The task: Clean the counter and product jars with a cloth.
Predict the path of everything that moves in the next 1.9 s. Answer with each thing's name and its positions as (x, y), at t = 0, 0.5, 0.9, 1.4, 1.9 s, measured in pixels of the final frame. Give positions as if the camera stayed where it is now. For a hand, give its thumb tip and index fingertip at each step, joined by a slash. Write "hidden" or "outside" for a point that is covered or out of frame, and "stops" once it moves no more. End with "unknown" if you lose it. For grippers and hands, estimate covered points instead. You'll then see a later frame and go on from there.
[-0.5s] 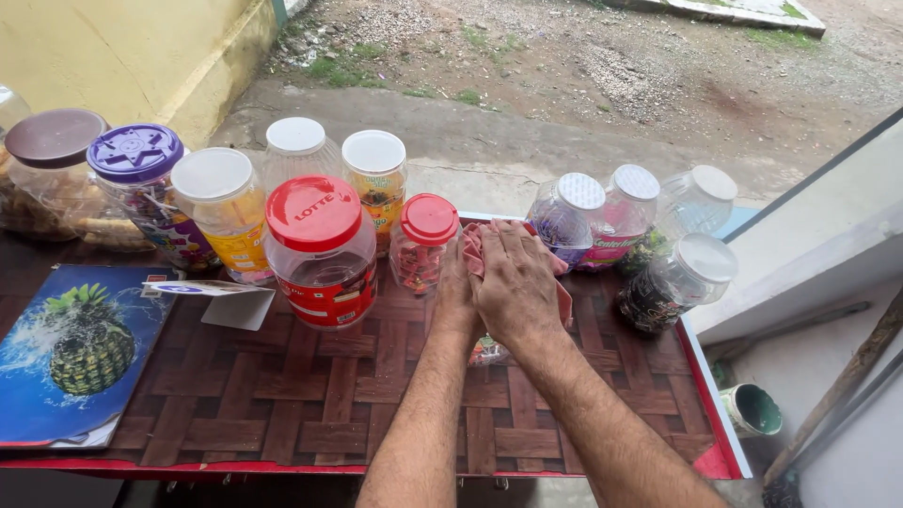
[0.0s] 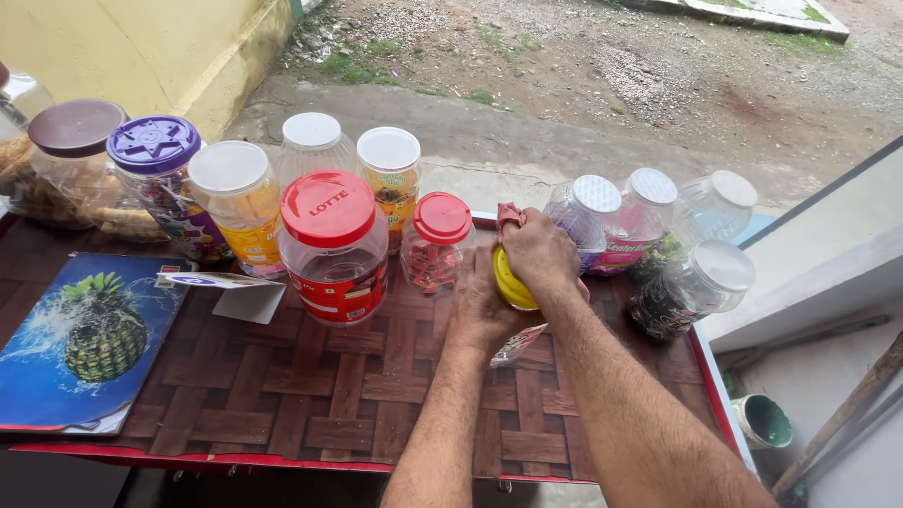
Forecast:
pink cloth: (519, 226) (516, 258) (504, 222) (527, 251) (565, 252)
small jar with yellow lid: (515, 299) (504, 315) (517, 302) (505, 295) (515, 299)
left hand: (560, 317)/(508, 242) (521, 284)/(500, 237) (555, 310)/(507, 238) (526, 282)/(499, 238) (537, 278)/(508, 229)
right hand: (506, 218)/(520, 230) (510, 273)/(546, 240) (499, 228)/(502, 227) (523, 265)/(539, 240) (575, 253)/(553, 238)

